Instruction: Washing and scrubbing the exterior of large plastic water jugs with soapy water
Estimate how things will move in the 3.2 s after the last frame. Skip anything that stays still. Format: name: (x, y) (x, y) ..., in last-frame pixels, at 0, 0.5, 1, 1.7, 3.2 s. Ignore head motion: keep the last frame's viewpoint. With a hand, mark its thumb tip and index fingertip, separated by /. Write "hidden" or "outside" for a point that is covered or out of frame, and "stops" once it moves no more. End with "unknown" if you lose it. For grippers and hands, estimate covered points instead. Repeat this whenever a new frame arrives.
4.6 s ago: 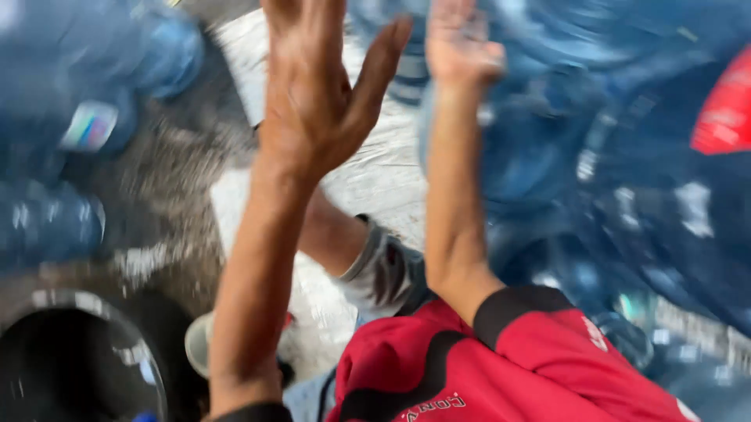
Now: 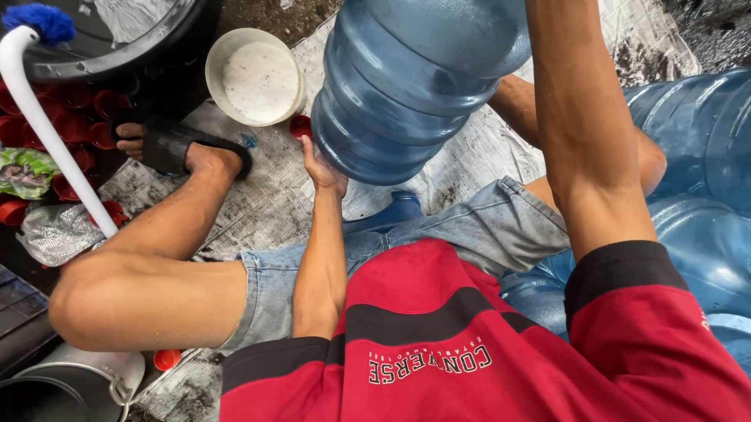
large blue plastic water jug: (411, 76) (412, 73) (412, 101) (363, 95) (472, 81)
left hand: (298, 133)/(333, 122) (303, 135)/(328, 123) (185, 202)/(230, 174) (162, 214)/(190, 172) (276, 131)/(292, 129)

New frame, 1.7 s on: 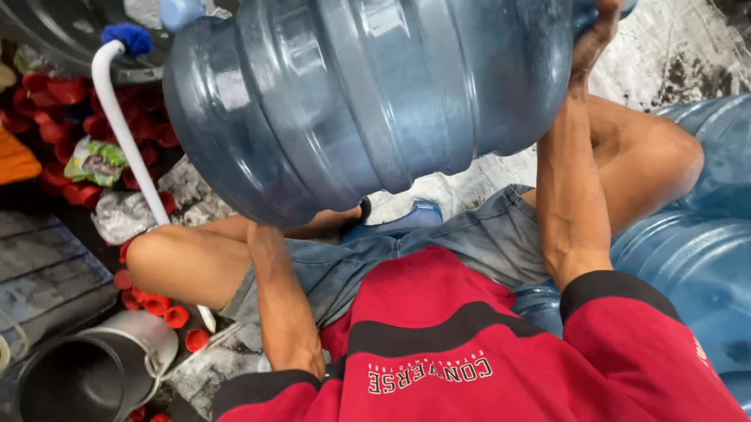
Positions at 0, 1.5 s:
large blue plastic water jug: (381, 94) (487, 81)
left hand: (200, 194)/(229, 161) (310, 133)/(326, 132)
right hand: outside (634, 22)/outside

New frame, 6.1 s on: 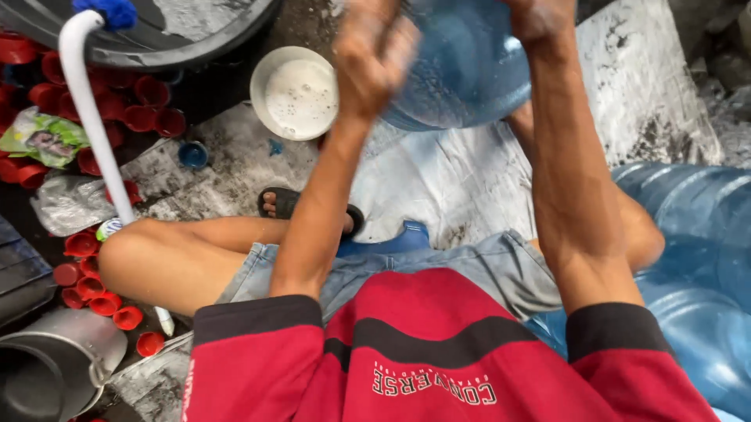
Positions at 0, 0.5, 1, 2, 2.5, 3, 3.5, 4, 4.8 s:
large blue plastic water jug: hidden hidden (432, 62) (442, 74) (446, 80) (420, 58) (415, 21) (431, 36) (422, 46)
black hand scrub brush with white bristles: (385, 35) (398, 108) (383, 104) (358, 97) (332, 64) (367, 71) (407, 80) (396, 108) (382, 146)
left hand: (434, 71)/(436, 33) (387, 97)/(343, 64) (420, 85)/(416, 42) (373, 87)/(327, 65) (336, 70)/(306, 49) (346, 8)/(344, 4) (404, 87)/(412, 42) (370, 22)/outside (376, 129)/(343, 106)

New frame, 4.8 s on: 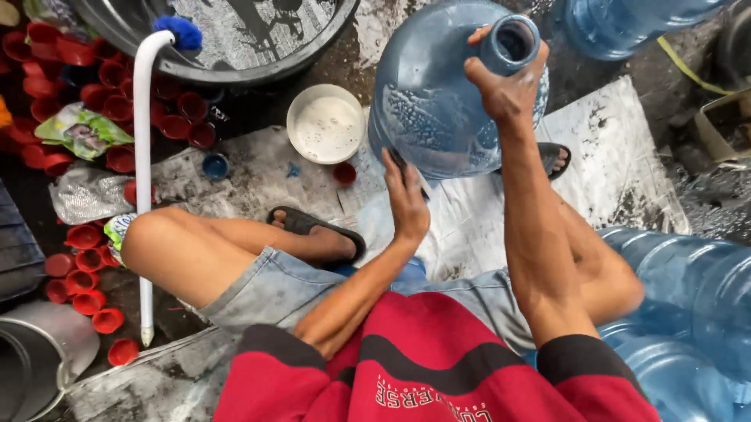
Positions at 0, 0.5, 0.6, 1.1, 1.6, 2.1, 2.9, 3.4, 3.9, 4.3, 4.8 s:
large blue plastic water jug: (455, 89) (440, 89) (441, 82) (445, 94) (461, 92) (462, 83) (476, 92) (458, 95) (443, 89) (465, 78) (460, 94)
black hand scrub brush with white bristles: (406, 171) (341, 101) (377, 120) (377, 113) (378, 106) (378, 100) hidden hidden (394, 121) (401, 107) (406, 111)
left hand: (403, 155)/(376, 134) (344, 112)/(324, 95) (367, 127)/(346, 103) (433, 132)/(437, 97) (392, 87)/(386, 48) (393, 104)/(362, 78) (432, 81)/(431, 44) (440, 116)/(455, 94) (400, 117)/(385, 82) (405, 99)/(388, 74) (431, 101)/(421, 60)
right hand: (473, 51)/(479, 39) (451, 76)/(452, 57) (452, 64)/(456, 45) (463, 80)/(465, 50) (458, 74)/(460, 51) (488, 42)/(513, 28) (484, 71)/(497, 53) (479, 82)/(493, 49) (461, 47)/(482, 31) (484, 50)/(510, 25) (452, 86)/(473, 55)

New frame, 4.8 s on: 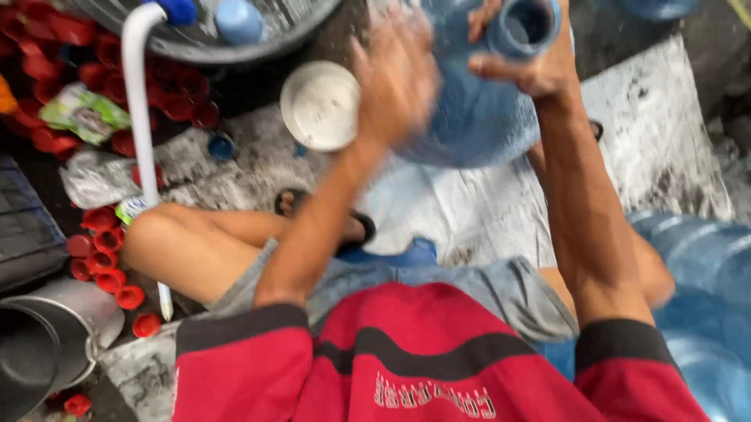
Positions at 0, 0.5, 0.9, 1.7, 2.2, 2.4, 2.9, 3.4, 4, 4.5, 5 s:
large blue plastic water jug: (469, 77) (478, 69) (468, 65) (475, 64) (478, 64) (485, 54) (487, 57) (463, 59) (455, 71) (455, 87) (472, 83)
black hand scrub brush with white bristles: (409, 95) (416, 99) (330, 91) (467, 88) (363, 16) (424, 108) (395, 18) (451, 95) (408, 103) (397, 65) (386, 24)
left hand: (438, 83)/(426, 35) (417, 91)/(395, 45) (335, 101)/(325, 80) (456, 80)/(472, 38) (389, 37)/(362, 6) (435, 94)/(392, 64) (425, 49)/(404, 11) (456, 125)/(484, 91) (419, 113)/(428, 68) (394, 18)/(383, 11) (403, 5)/(408, 7)
right hand: (460, 69)/(486, 31) (478, 38)/(496, 0) (474, 12)/outside unknown

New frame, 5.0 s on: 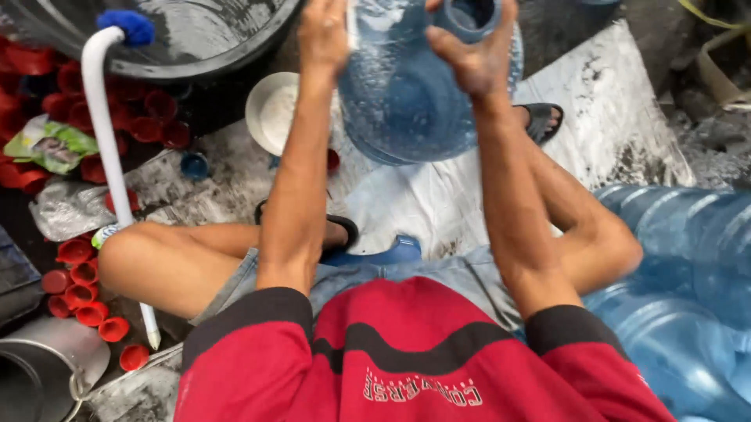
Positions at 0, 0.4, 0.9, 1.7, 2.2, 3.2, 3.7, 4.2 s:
large blue plastic water jug: (428, 73) (410, 78) (418, 76) (441, 65) (426, 62) (455, 63) (458, 95) (464, 83)
black hand scrub brush with white bristles: (343, 25) outside outside outside (384, 28) (394, 101) (428, 17) hidden
left hand: (358, 5)/(364, 7) outside outside/(379, 13) outside (395, 45)/(390, 1) (417, 88)/(380, 43) (433, 25)/outside (455, 26)/(456, 23)
right hand: (425, 36)/outside (395, 52)/(407, 31) (412, 57)/(426, 26) (488, 52)/(515, 20) (445, 40)/(462, 12) (524, 42)/(555, 42) (575, 102)/(600, 73) (591, 92)/(615, 67)

